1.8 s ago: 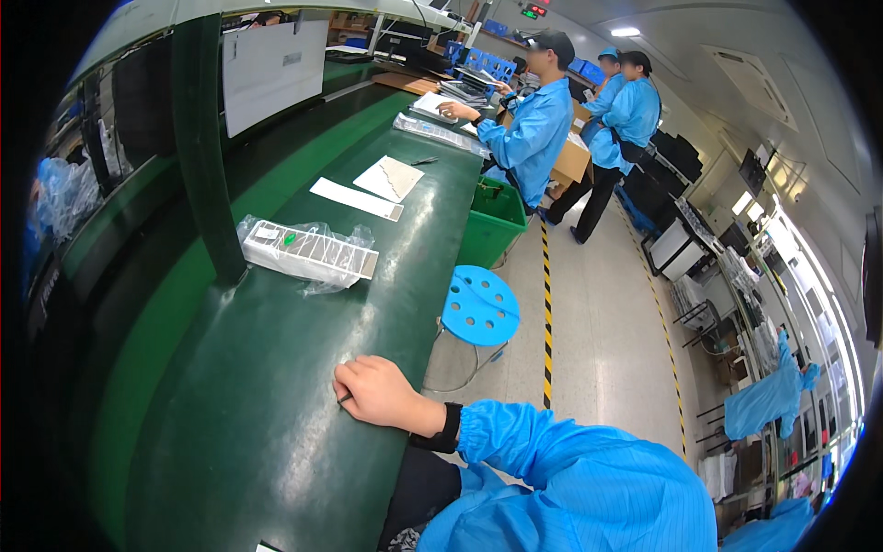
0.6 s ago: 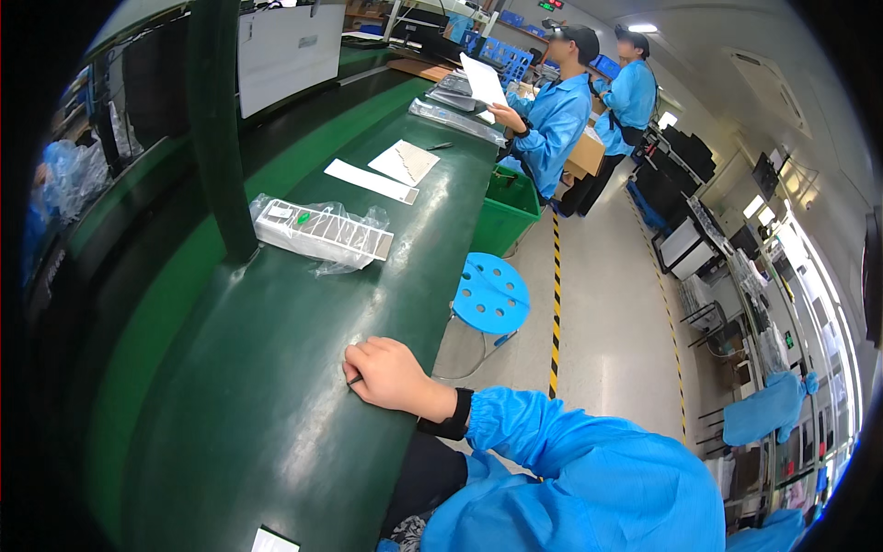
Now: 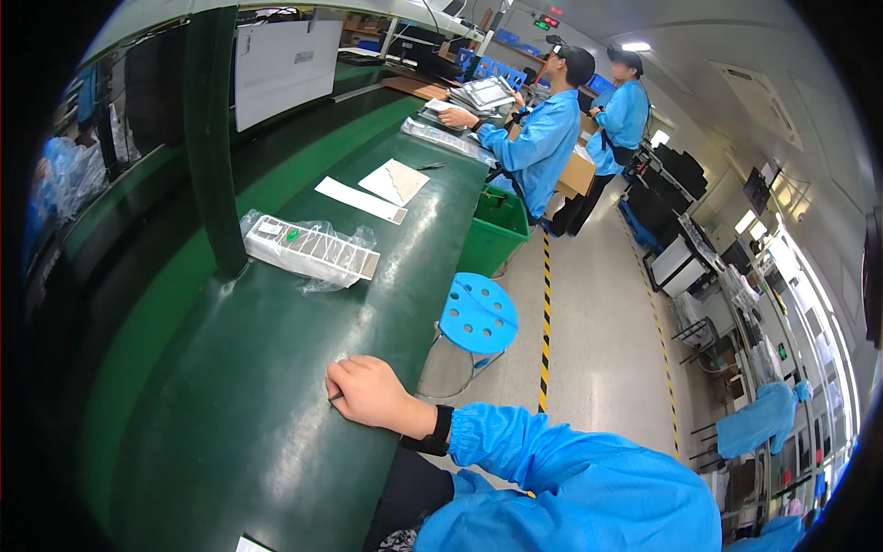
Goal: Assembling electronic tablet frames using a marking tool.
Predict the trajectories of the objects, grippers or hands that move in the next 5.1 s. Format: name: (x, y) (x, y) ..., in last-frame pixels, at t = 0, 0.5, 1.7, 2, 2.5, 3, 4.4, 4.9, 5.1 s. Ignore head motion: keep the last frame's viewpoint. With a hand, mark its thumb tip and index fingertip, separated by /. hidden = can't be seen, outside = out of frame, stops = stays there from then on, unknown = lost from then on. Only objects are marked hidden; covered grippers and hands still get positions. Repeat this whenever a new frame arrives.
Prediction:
black tweezers: (335, 397) (327, 396) (341, 396) (430, 299) (376, 344) (316, 390) hidden hidden hidden
right hand: (336, 390)/(339, 385) (322, 388)/(327, 383) (326, 382)/(334, 378) (399, 277)/(406, 281) (358, 274)/(367, 281) (322, 388)/(316, 381) unknown

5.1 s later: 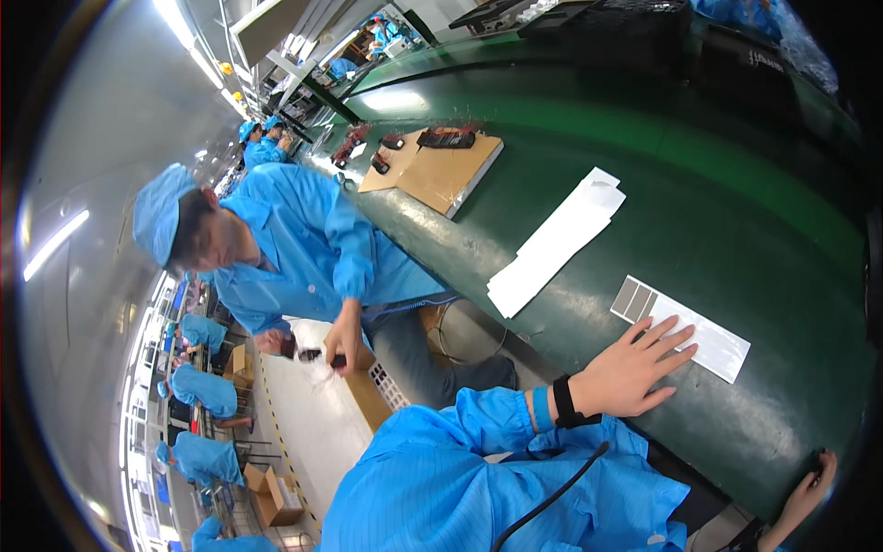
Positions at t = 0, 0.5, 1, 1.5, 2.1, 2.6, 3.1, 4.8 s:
black tweezers: hidden (818, 476) (815, 467) (819, 459) (822, 458) (816, 443) (807, 425) (807, 425)
left hand: (668, 390)/(696, 344) (670, 389)/(697, 344) (665, 390)/(694, 345) (666, 391)/(693, 348) (659, 380)/(684, 338) (680, 339)/(715, 310) unknown

